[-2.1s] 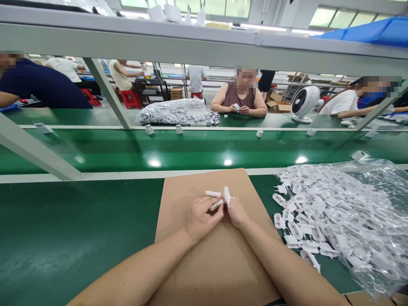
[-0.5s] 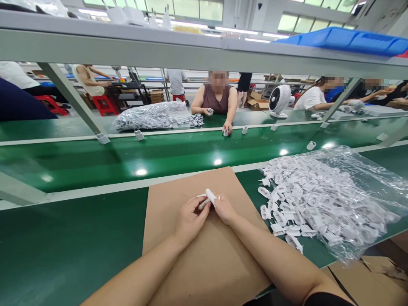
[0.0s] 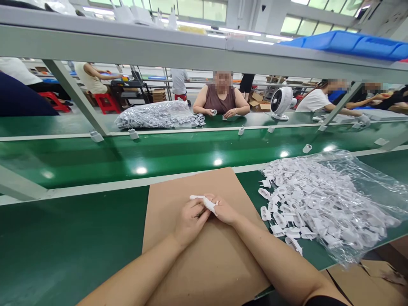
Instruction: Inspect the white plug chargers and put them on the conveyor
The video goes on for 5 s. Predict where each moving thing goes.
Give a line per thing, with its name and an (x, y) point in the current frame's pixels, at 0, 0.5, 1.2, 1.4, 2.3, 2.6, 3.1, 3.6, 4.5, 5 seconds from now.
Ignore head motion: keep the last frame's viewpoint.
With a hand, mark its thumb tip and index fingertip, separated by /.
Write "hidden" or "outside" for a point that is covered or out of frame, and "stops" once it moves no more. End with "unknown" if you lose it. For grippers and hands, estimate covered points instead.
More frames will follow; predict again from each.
left hand: (207, 207)/(211, 212) (208, 205)/(210, 196) (206, 208)/(211, 206) (205, 208)/(211, 206) (205, 209)/(211, 202) (204, 211)/(211, 201) (201, 215)/(209, 204) (203, 215)/(211, 204) (209, 209)/(211, 210) (209, 209)/(211, 199)
right hand: (202, 201)/(208, 217) (205, 193)/(197, 212) (203, 201)/(201, 218) (202, 201)/(203, 218) unknown

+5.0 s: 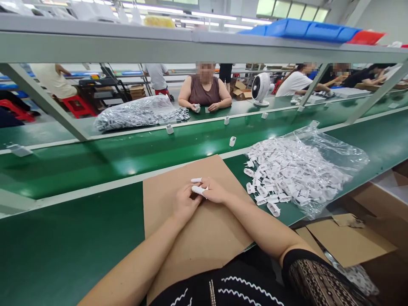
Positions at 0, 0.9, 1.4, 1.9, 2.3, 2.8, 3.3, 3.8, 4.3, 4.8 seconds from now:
white charger body: (233, 141) (233, 141) (233, 141) (214, 144) (207, 156) (192, 192) (193, 195) (193, 195) (190, 193) (184, 189)
white two-pin plug cap: hidden (243, 168) (207, 183) (205, 187) (207, 181) (207, 179) (200, 189) (200, 190) (201, 188) (199, 184)
left hand: (201, 192)/(201, 184) (197, 191)/(198, 188) (193, 179)/(193, 179) (210, 146)/(205, 146) (200, 160)/(198, 157) (206, 195)/(201, 187) (207, 195)/(203, 193) (207, 195)/(203, 193) (207, 194)/(202, 194) (199, 191)/(199, 187)
right hand: (190, 191)/(205, 198) (243, 172)/(241, 169) (210, 186)/(207, 185) (205, 193)/(203, 180) (206, 190)/(203, 176) (206, 179)/(206, 174) (205, 187)/(202, 183) (204, 187)/(201, 184) (205, 187)/(204, 186) (200, 189)/(198, 176)

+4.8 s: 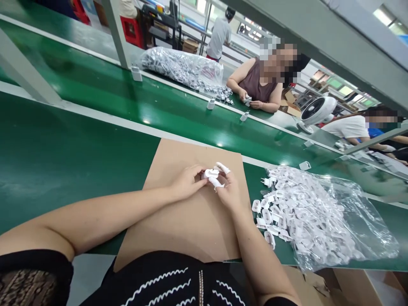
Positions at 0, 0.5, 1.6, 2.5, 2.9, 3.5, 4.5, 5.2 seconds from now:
white charger body: (209, 175) (211, 172) (212, 174) (212, 174) (213, 175) (214, 175) (231, 172) (197, 124)
white two-pin plug cap: (212, 173) (214, 170) (215, 172) (215, 173) (216, 173) (217, 174) (229, 162) (196, 119)
left hand: (210, 179)/(211, 175) (207, 174)/(210, 170) (207, 170)/(209, 172) (206, 168)/(209, 173) (207, 169)/(209, 173) (207, 176)/(209, 173) (208, 161)/(203, 158) (187, 125)/(181, 117)
right hand: (211, 178)/(215, 164) (209, 180)/(210, 168) (208, 180)/(208, 170) (208, 181)/(208, 169) (207, 181)/(208, 170) (208, 181)/(208, 170) (254, 177)/(260, 171) (249, 178)/(251, 172)

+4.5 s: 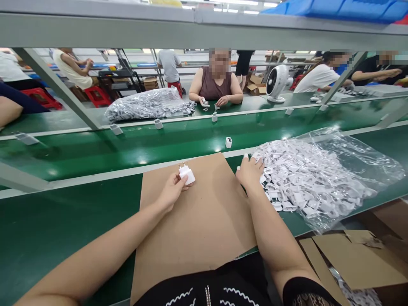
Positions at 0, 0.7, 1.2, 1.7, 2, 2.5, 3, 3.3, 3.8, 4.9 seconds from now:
white charger body: (188, 177) (158, 149) (144, 153) stops
white two-pin plug cap: (184, 170) (157, 145) (142, 149) stops
white charger body: (229, 142) (229, 142) (229, 142) (198, 172) (178, 190) (179, 190) (176, 192) (176, 192) (177, 192) (175, 183)
white two-pin plug cap: hidden (233, 168) (211, 176) (204, 173) (183, 185) (169, 187) (164, 193) (164, 193) (169, 191) (180, 180)
left hand: (189, 173)/(186, 173) (163, 151)/(155, 147) (213, 148)/(203, 141) unknown
right hand: (240, 167)/(244, 159) (236, 170)/(236, 164) (214, 179)/(217, 172) (215, 171)/(220, 166) (207, 178)/(211, 173) (203, 178)/(205, 171) (200, 186)/(195, 181) (200, 186)/(194, 182) (202, 186)/(199, 183) (193, 192)/(200, 176)

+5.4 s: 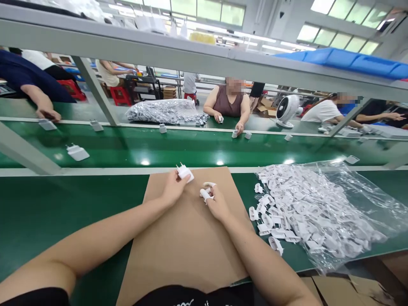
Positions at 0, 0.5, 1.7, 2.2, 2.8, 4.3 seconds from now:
white charger body: (186, 174) hidden (50, 161) stops
white two-pin plug cap: (182, 170) hidden (24, 166) stops
right hand: (202, 191)/(203, 186) (201, 193)/(202, 186) (201, 206)/(195, 209) (201, 206)/(199, 208) (203, 207)/(192, 202) (208, 210)/(197, 206)

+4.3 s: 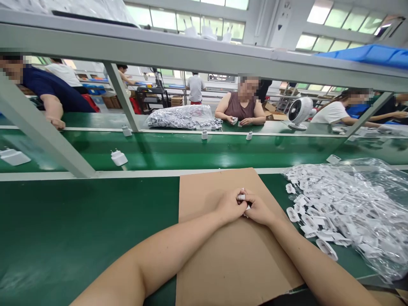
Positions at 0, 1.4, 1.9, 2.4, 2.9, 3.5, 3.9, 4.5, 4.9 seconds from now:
left hand: (244, 204)/(247, 198) (236, 202)/(236, 198) (238, 198)/(238, 193) (237, 199)/(237, 200) (240, 196)/(239, 201) (238, 194)/(237, 202) (237, 194)/(237, 200) (234, 193)/(235, 187) (236, 194)/(237, 189)
right hand: (245, 210)/(234, 206) (238, 207)/(230, 205) (235, 205)/(233, 204) (236, 202)/(231, 205) (235, 203)/(233, 205) (232, 203)/(236, 206) (241, 206)/(232, 202) (243, 188)/(236, 188) (244, 187)/(236, 190)

